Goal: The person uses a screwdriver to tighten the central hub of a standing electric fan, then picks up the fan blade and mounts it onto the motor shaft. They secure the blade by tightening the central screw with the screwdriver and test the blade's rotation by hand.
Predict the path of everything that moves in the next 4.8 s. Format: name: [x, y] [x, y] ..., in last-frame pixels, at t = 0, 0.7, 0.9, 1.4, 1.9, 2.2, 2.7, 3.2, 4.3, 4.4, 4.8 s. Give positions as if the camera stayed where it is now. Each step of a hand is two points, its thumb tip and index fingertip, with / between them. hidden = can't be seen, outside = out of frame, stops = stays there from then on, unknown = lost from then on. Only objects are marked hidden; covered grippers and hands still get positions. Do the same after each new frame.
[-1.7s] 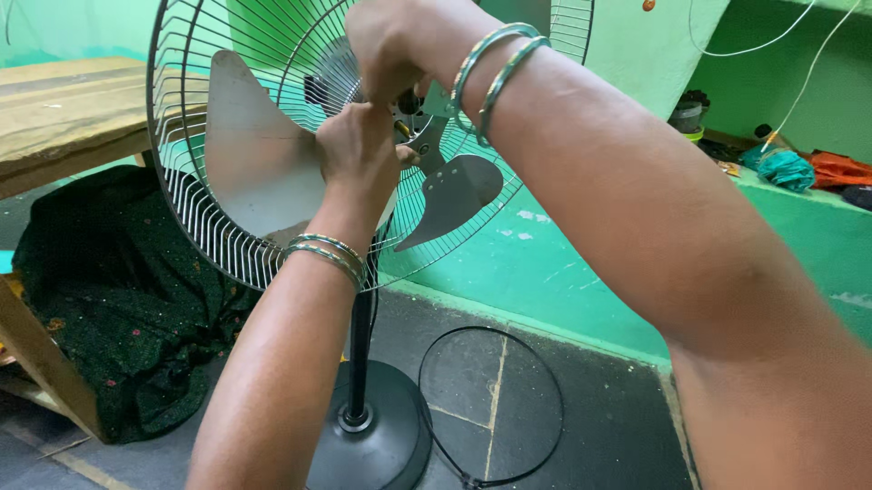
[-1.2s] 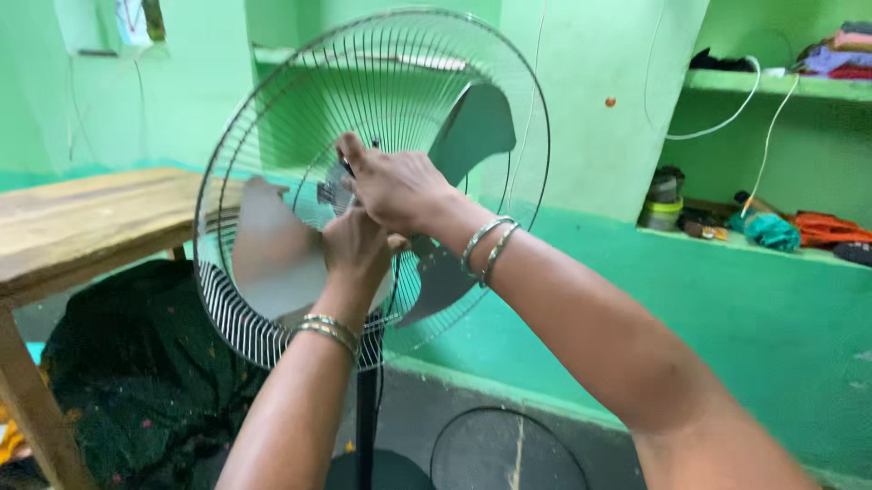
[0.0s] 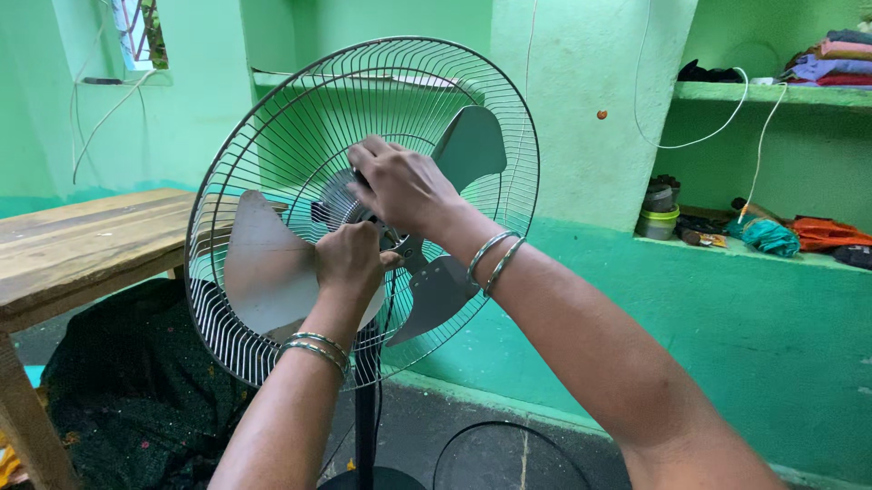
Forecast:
right hand: [356, 186]/[359, 163] [342, 184]/[347, 157] [349, 191]/[347, 176] [343, 183]/[357, 163] [354, 189]/[357, 172] [340, 183]/[351, 162] [347, 189]/[365, 163] [362, 186]/[352, 168] [347, 198]/[356, 165] [341, 194]/[352, 160] [358, 184]/[353, 157]

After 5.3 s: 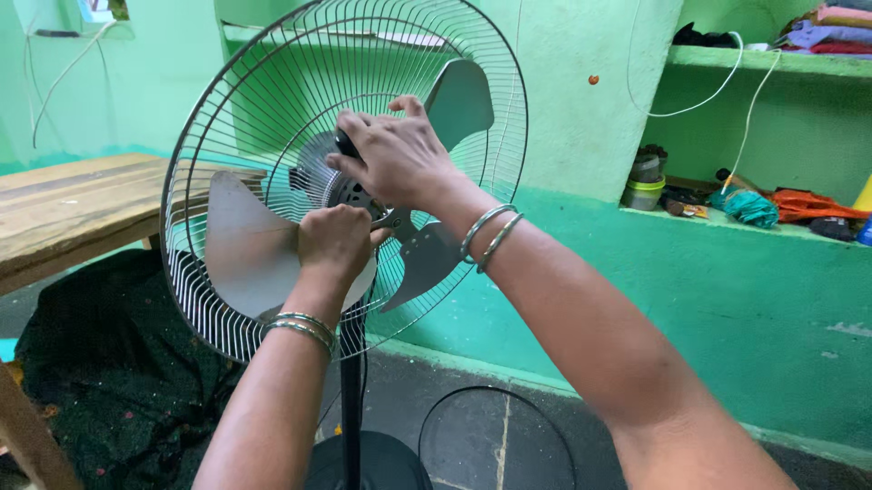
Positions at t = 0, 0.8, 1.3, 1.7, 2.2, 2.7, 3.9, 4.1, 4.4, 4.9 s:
black-handled screwdriver: [346, 143] [356, 144] [363, 143] [356, 139] [406, 130] [418, 232] [446, 371] [447, 389] [449, 427] [449, 489]
three-wing metal fan blade: [376, 226] [382, 230] [383, 231] [380, 229] [386, 227] [389, 225] [405, 245] stops
left hand: [393, 240]/[353, 239] [394, 245]/[355, 240] [392, 247]/[353, 242] [392, 246]/[362, 239] [392, 246]/[360, 238] [389, 238]/[365, 227] [430, 365]/[437, 333] [432, 394]/[437, 364] [434, 432]/[431, 405] outside/[436, 484]
right hand: [326, 157]/[340, 129] [337, 156]/[345, 119] [347, 159]/[362, 125] [366, 160]/[359, 129] [381, 111]/[405, 90] [408, 217]/[416, 208] [437, 360]/[439, 347] [438, 383]/[440, 371] [438, 420]/[440, 410] outside/[444, 484]

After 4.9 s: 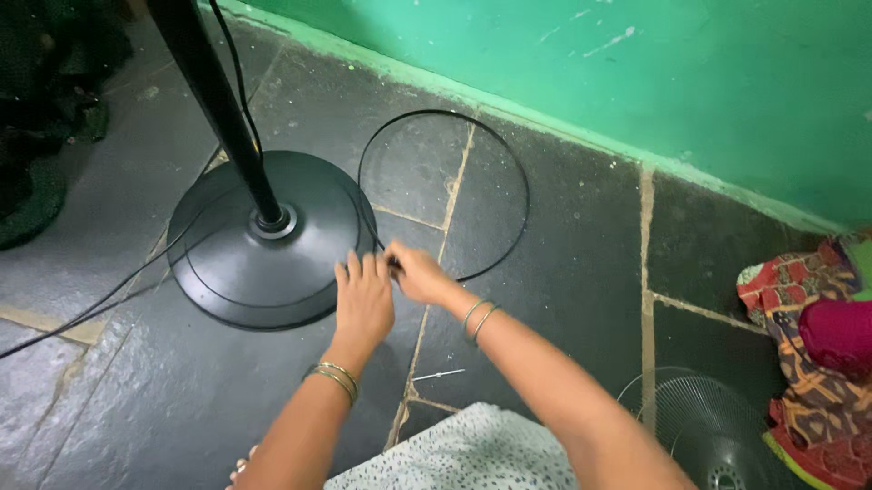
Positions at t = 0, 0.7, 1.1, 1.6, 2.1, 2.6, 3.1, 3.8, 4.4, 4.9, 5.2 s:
black-handled screwdriver: [394, 263] [445, 352] [372, 247] [333, 57] hidden outside outside hidden hidden hidden hidden
metal screwdriver bit: [439, 374] [384, 304] [346, 255] outside hidden hidden hidden hidden hidden hidden hidden
left hand: [380, 287]/[376, 259] [387, 332]/[386, 303] [345, 269]/[349, 250] [207, 99]/[175, 11] [214, 61]/outside outside unknown
right hand: [389, 266]/[388, 257] [410, 370]/[419, 371] [352, 247]/[351, 246] [327, 29]/outside unknown

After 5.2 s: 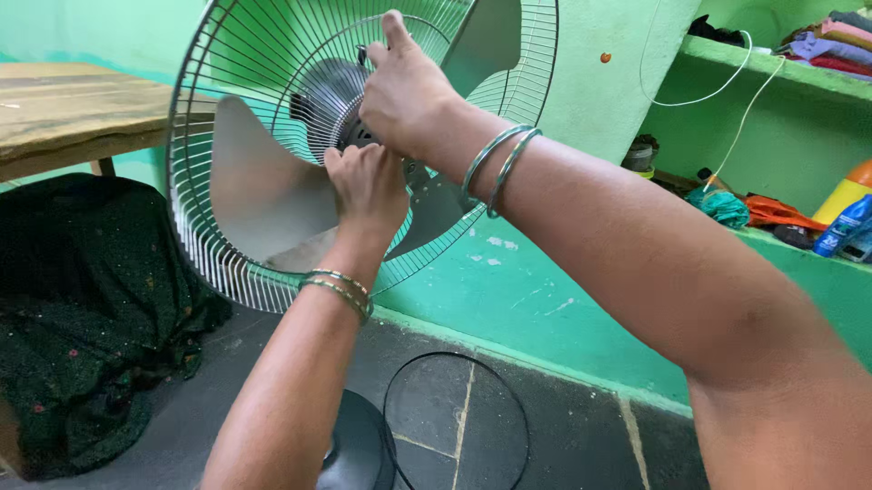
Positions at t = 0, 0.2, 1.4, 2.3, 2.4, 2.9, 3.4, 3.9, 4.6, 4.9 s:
black-handled screwdriver: hidden hidden [401, 67] [404, 118] [405, 108] [396, 111] [391, 81] [414, 94] stops
three-wing metal fan blade: [392, 170] [394, 171] [374, 175] [390, 178] stops
left hand: [391, 169]/[391, 166] [406, 174]/[386, 180] [391, 155]/[375, 154] [402, 185]/[370, 175] [400, 189]/[370, 176] [401, 192]/[369, 175] [401, 193]/[368, 181] [398, 195]/[371, 179] stops
right hand: [397, 125]/[409, 119] [395, 126]/[406, 118] [378, 135]/[381, 127] [383, 98]/[379, 92] [384, 92]/[381, 78] [378, 80]/[382, 63] [368, 71]/[391, 32] [404, 80]/[401, 59] [413, 80]/[408, 64] [400, 66]/[432, 44]

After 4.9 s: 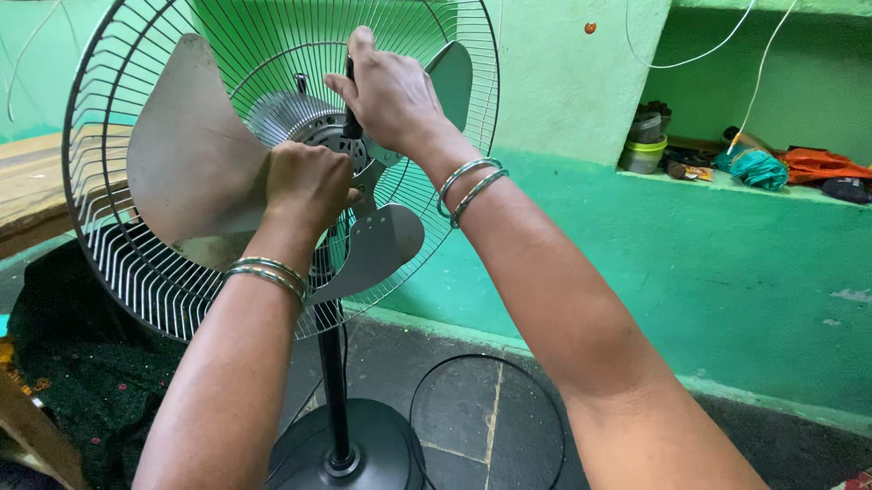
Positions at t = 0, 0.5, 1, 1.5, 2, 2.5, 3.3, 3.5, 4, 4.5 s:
left hand: [355, 201]/[324, 191] [351, 202]/[327, 188] [350, 202]/[326, 189] [349, 200]/[325, 189] [350, 201]/[328, 189] [349, 197]/[327, 188] [342, 193]/[328, 190] [338, 189]/[328, 188] [329, 185]/[326, 185] [325, 176]/[323, 181]
right hand: [331, 77]/[361, 49] [331, 101]/[325, 67] [333, 95]/[341, 68] [326, 90]/[358, 60] [346, 102]/[334, 70] [333, 89]/[361, 54] [349, 87]/[359, 65] [346, 83]/[360, 60] [347, 95]/[345, 68] [347, 93]/[358, 65]

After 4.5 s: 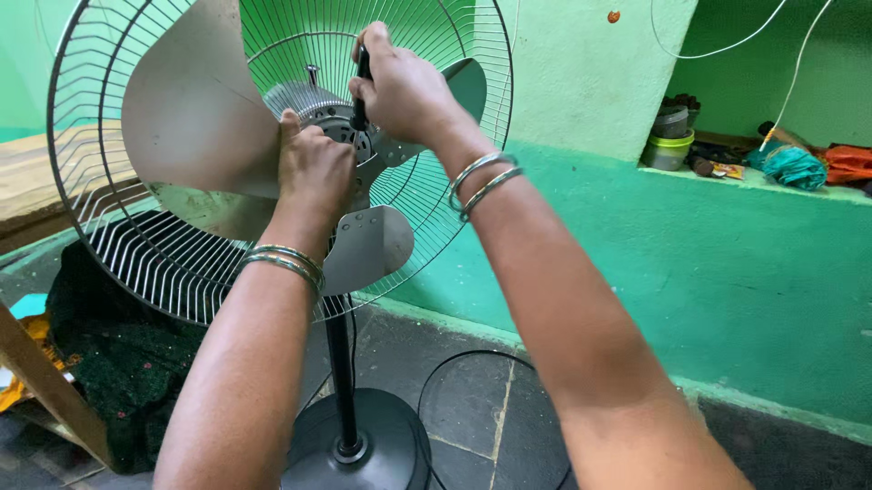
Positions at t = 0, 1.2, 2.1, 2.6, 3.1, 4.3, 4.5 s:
black-handled screwdriver: [362, 87] [367, 89] [359, 88] [344, 99] [355, 99] [376, 99] [381, 102]
left hand: [336, 169]/[335, 173] [349, 178]/[342, 175] [343, 183]/[333, 159] [340, 172]/[336, 178] [322, 204]/[301, 141] [330, 188]/[310, 177] [329, 189]/[310, 176]
right hand: [357, 83]/[368, 54] [352, 77]/[389, 59] [337, 75]/[374, 54] [332, 81]/[326, 61] [332, 85]/[363, 57] [359, 82]/[373, 66] [372, 97]/[375, 75]

